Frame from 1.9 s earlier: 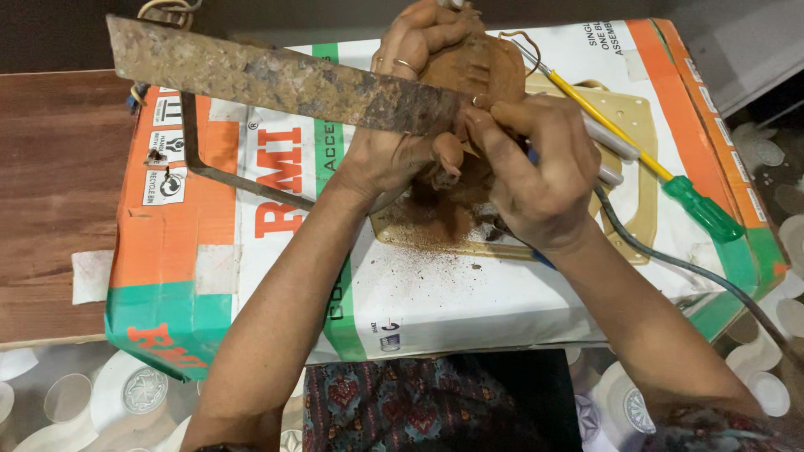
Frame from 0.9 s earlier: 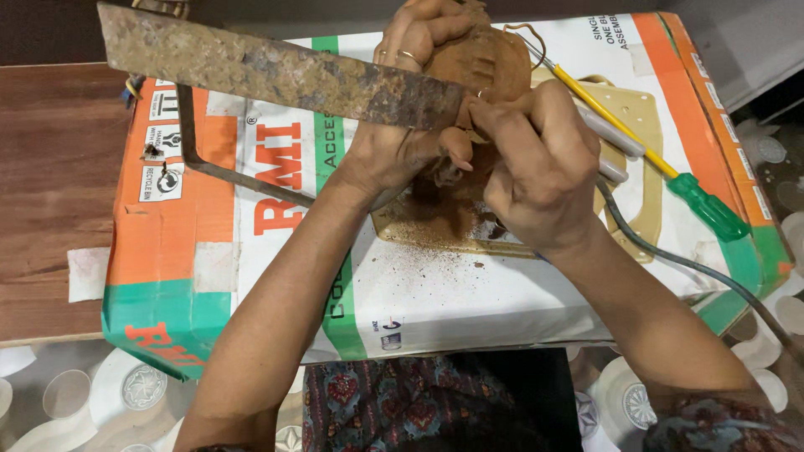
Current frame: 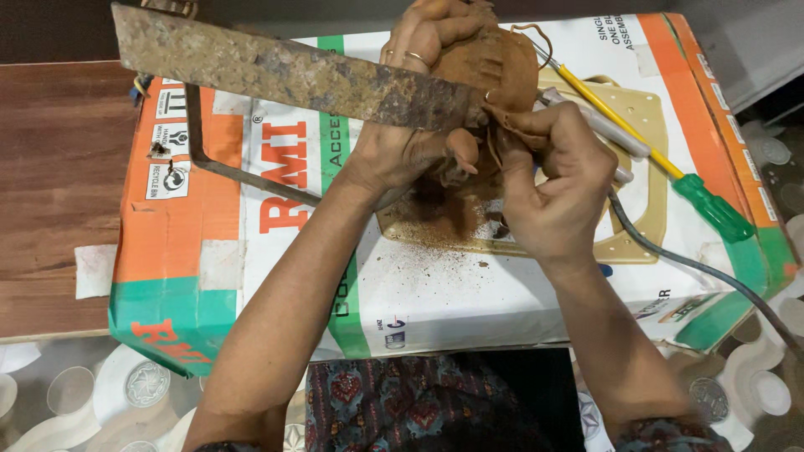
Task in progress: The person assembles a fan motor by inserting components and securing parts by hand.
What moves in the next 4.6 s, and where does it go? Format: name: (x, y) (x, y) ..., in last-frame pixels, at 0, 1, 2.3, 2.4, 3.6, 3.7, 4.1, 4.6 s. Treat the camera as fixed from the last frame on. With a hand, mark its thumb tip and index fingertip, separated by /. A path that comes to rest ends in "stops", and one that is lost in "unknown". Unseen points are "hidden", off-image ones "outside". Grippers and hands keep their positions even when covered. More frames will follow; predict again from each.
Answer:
folded piece of brown sandpaper: (509, 126) (501, 148) (486, 95) (491, 84) (482, 110) (496, 58) (489, 131) (494, 111)
left hand: (482, 175)/(471, 26) (478, 169)/(467, 24) (481, 157)/(479, 30) (467, 158)/(479, 28) (447, 159)/(476, 30) (447, 158)/(476, 29) (454, 161)/(476, 14) (446, 166)/(478, 24)
right hand: (513, 138)/(517, 136) (501, 160)/(505, 157) (486, 114)/(487, 113) (489, 113)/(491, 121) (478, 125)/(484, 102) (487, 102)/(493, 86) (491, 141)/(496, 138) (531, 135)/(516, 96)

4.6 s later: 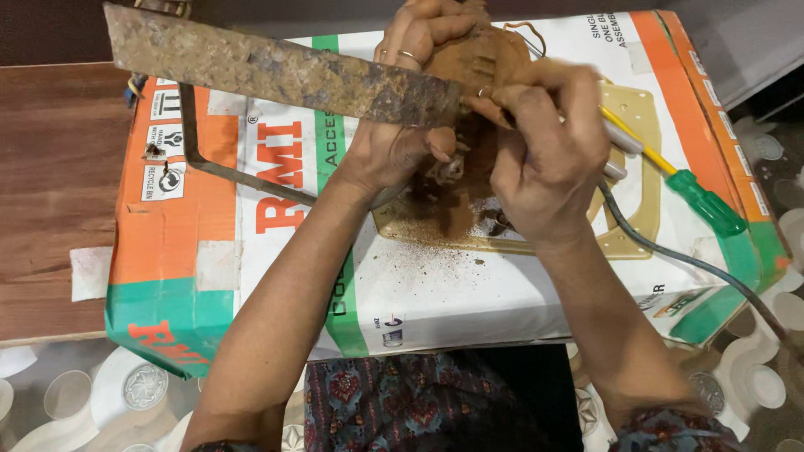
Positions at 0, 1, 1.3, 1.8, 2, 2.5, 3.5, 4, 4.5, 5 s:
folded piece of brown sandpaper: (489, 108) (475, 118) (503, 104) (493, 95) (491, 104) (513, 106) (514, 105) (510, 75) (508, 93) (505, 75)
left hand: (441, 163)/(473, 22) (442, 160)/(474, 21) (444, 164)/(472, 20) (447, 167)/(471, 23) (447, 164)/(470, 26) (444, 151)/(462, 22) (446, 163)/(464, 28) (442, 166)/(465, 29) (454, 159)/(465, 28) (451, 167)/(466, 38)
right hand: (526, 132)/(510, 94) (493, 140)/(490, 104) (510, 116)/(513, 99) (494, 111)/(499, 98) (510, 121)/(521, 119) (543, 115)/(546, 108) (512, 109)/(511, 92) (518, 88)/(513, 85) (517, 111)/(508, 98) (538, 82)/(515, 67)

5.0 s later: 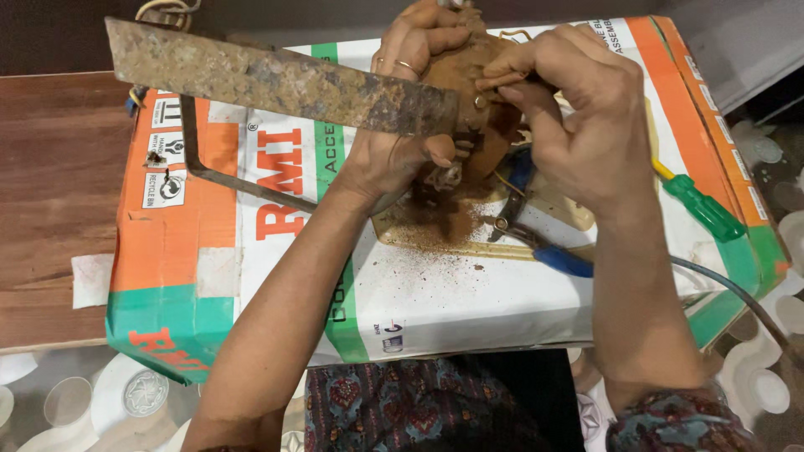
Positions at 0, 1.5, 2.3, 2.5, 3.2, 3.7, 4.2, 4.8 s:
folded piece of brown sandpaper: (500, 80) (481, 64) (498, 106) (500, 114) (478, 120) (472, 121) (470, 122) (477, 98)
left hand: (448, 170)/(462, 44) (448, 173)/(465, 40) (448, 158)/(459, 27) (452, 168)/(464, 37) (454, 172)/(464, 40) (461, 169)/(467, 36) (459, 153)/(460, 35) (453, 160)/(463, 38)
right hand: (533, 87)/(510, 73) (503, 78)/(501, 80) (506, 106)/(506, 107) (502, 125)/(498, 124) (493, 159)/(488, 107) (477, 132)/(475, 110) (472, 151)/(477, 110) (473, 128)/(481, 108)

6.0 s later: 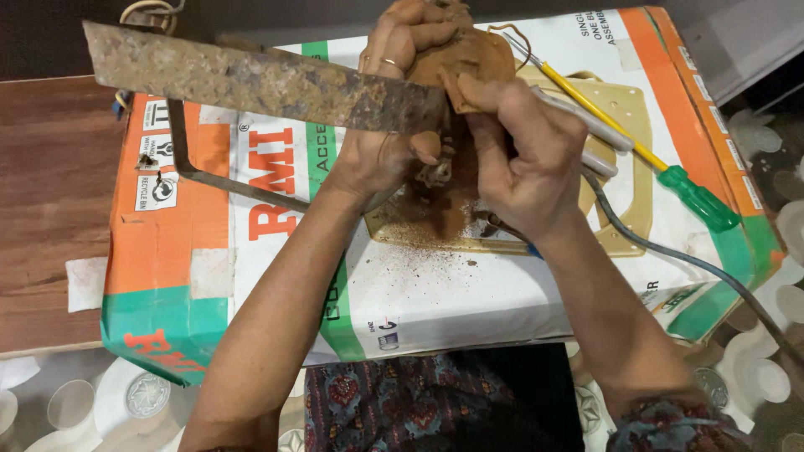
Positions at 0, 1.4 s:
folded piece of brown sandpaper: (460, 90) (494, 131)
right hand: (485, 111)/(476, 90) (484, 144)/(488, 155)

